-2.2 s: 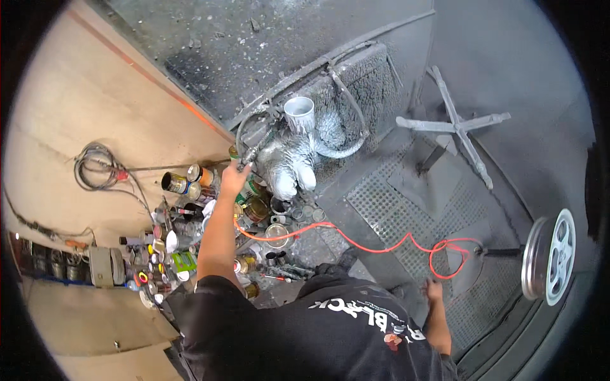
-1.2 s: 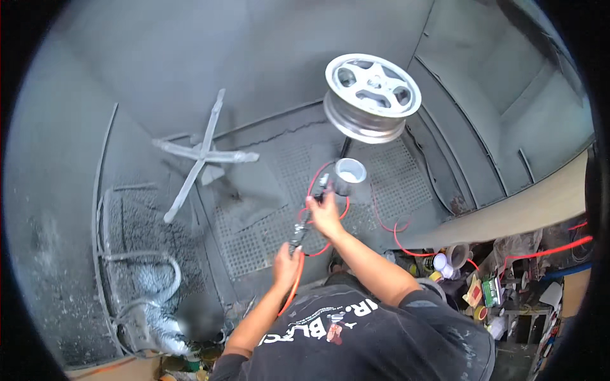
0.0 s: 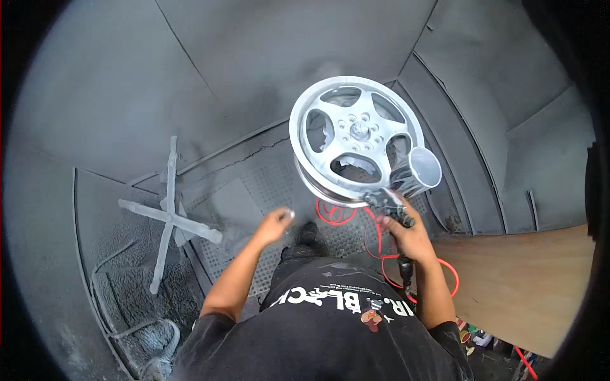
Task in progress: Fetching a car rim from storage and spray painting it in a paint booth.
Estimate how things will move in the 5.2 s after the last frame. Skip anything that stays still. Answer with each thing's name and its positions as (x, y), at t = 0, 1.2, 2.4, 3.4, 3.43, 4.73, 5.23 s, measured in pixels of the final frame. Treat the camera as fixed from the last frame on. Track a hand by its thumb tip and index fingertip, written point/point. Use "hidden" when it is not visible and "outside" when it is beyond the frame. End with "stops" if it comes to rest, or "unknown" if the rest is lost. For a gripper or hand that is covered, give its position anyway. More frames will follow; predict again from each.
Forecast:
paint spray gun with cup: (398, 195) (424, 181) (412, 158) (461, 189) (465, 190) (480, 180) (484, 185)
silver five-spoke car rim: (357, 138) (354, 126) (365, 134) (355, 126) (355, 126) (347, 128) (347, 128)
orange air hose: (381, 243) (404, 228) (399, 238) (413, 217) (415, 219) (418, 216) (421, 218)
left hand: (291, 216)/(290, 216) (361, 218)/(368, 206) (332, 214)/(340, 202) (303, 230)/(304, 226) (305, 226)/(308, 224) (276, 184)/(283, 191) (279, 186)/(284, 191)
right hand: (385, 219)/(387, 191) (414, 200)/(414, 175) (399, 180)/(403, 153) (452, 211)/(450, 178) (454, 213)/(452, 180) (471, 201)/(469, 174) (474, 202)/(475, 177)

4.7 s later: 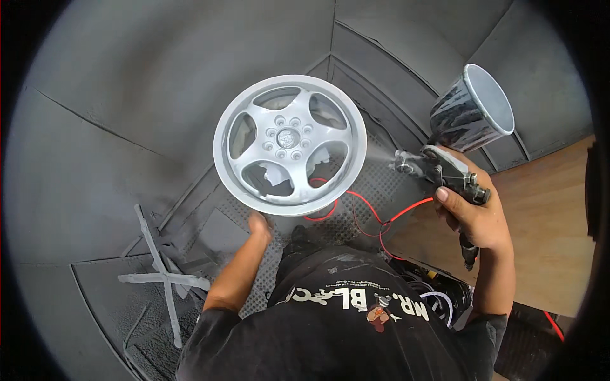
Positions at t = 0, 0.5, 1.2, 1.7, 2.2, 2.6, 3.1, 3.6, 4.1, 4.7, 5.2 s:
paint spray gun with cup: (448, 160) (455, 162) (449, 175) (453, 172) (455, 165) (449, 160) (433, 209) (453, 178) (443, 213) (442, 227) (453, 214)
orange air hose: (383, 222) (389, 221) (386, 229) (393, 227) (388, 219) (380, 224) (375, 228) (392, 233) (375, 225) (372, 230) (389, 239)
left hand: (255, 205)/(264, 210) (259, 206)/(265, 209) (273, 215)/(279, 220) (247, 204)/(253, 206) (269, 212)/(274, 216) (244, 205)/(249, 205) (259, 201)/(263, 204) (292, 212)/(300, 216) (302, 215)/(303, 216) (289, 214)/(293, 216) (272, 209)/(275, 209)
right hand: (442, 190)/(433, 154) (447, 188)/(442, 153) (438, 208)/(431, 175) (437, 197)/(437, 162) (443, 191)/(441, 159) (442, 186)/(441, 152) (432, 242)/(421, 207) (442, 208)/(440, 174) (437, 248)/(432, 205) (443, 261)/(434, 225) (451, 246)/(447, 210)

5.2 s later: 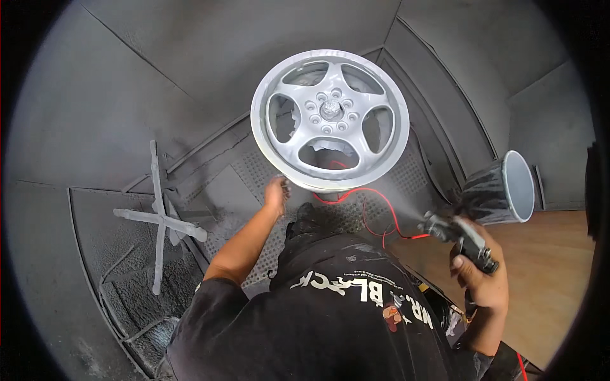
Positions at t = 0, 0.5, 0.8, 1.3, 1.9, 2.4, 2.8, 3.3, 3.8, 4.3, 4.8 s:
paint spray gun with cup: (466, 227) (481, 220) (463, 236) (478, 200) (452, 142) (439, 190) (394, 114) (480, 135) (474, 124) stops
orange air hose: (400, 233) (411, 235) (387, 233) (410, 234) (382, 204) (402, 221) (458, 250) (418, 212) (443, 190) (414, 206) (419, 205)
left hand: (284, 178)/(287, 179) (317, 192)/(321, 193) (310, 193)/(314, 192) (290, 176)/(295, 176) (334, 197)/(335, 197) (326, 196)/(327, 196) (335, 197)/(339, 200) (331, 191)/(334, 196) (297, 185)/(301, 186) (260, 140)/(265, 139) (265, 149)/(269, 148)
right hand: (457, 257)/(461, 222) (467, 244)/(474, 213) (451, 268)/(457, 227) (468, 226)/(475, 191) (444, 184)/(441, 137) (433, 226)/(429, 185) (388, 150)/(383, 108) (466, 158)/(466, 127) (467, 151)/(459, 121) (457, 150)/(452, 121) (463, 147)/(457, 117)

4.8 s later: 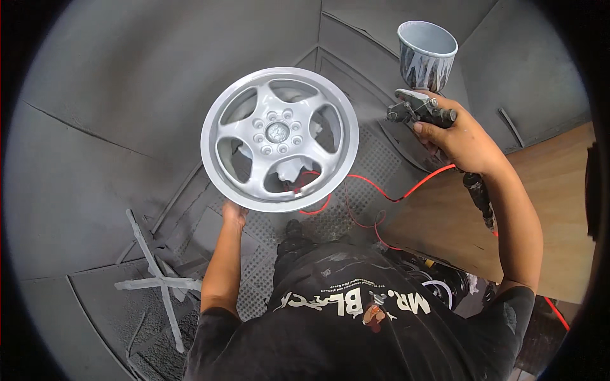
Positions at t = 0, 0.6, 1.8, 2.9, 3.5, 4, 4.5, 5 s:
paint spray gun with cup: (421, 103) (432, 89) (470, 138) (407, 162) (459, 148) (468, 165) (424, 184) (368, 243)
silver five-spoke car rim: (278, 138) (278, 140) (281, 145) (284, 144) (298, 145) stops
orange air hose: (396, 200) (386, 197) (381, 214) (367, 211) (405, 220) (376, 218) (367, 225) (331, 197)
left hand: (234, 189)/(238, 186) (228, 179)/(231, 173) (312, 210)/(312, 210) (319, 210)/(321, 208) (299, 246)/(302, 247) (284, 255)/(280, 254) (258, 260)/(257, 259) (318, 326)/(310, 322)
right hand: (420, 127)/(404, 97) (426, 119)/(415, 84) (473, 183)/(464, 132) (408, 207)/(389, 162) (452, 181)/(446, 138) (462, 203)/(459, 154) (417, 192)/(418, 180) (360, 240)/(357, 218)

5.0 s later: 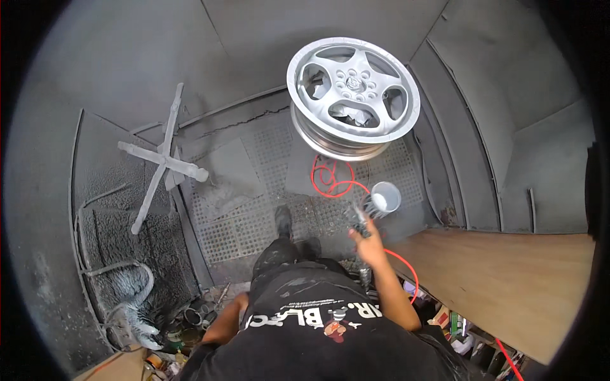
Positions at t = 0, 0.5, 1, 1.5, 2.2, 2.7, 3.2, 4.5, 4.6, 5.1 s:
paint spray gun with cup: (367, 217) (276, 277) (165, 326) (128, 302) (112, 334) stops
silver five-spoke car rim: (353, 95) (353, 95) (353, 95) (353, 95) (353, 95) (353, 95) (353, 95) (362, 101) (364, 92) (372, 26)
orange air hose: (351, 183) (354, 242) (290, 263) (235, 314) (251, 303) stops
left hand: (257, 300)/(252, 293) (250, 296)/(250, 294) (257, 342)/(256, 340) (331, 350)/(328, 348) (267, 341)/(266, 336) (266, 271)/(267, 262) (268, 257)/(273, 252) (295, 145)/(312, 141) (300, 132)/(315, 125) (397, 130)/(317, 71)
right hand: (353, 232)/(361, 213) (296, 261)/(293, 240) (193, 272)/(189, 262) (117, 273)/(132, 257) (268, 286)/(273, 286) (351, 242)/(343, 240) (324, 231)/(327, 226) (414, 110)/(401, 104) (451, 97)/(438, 92) (321, 2)/(305, 18)

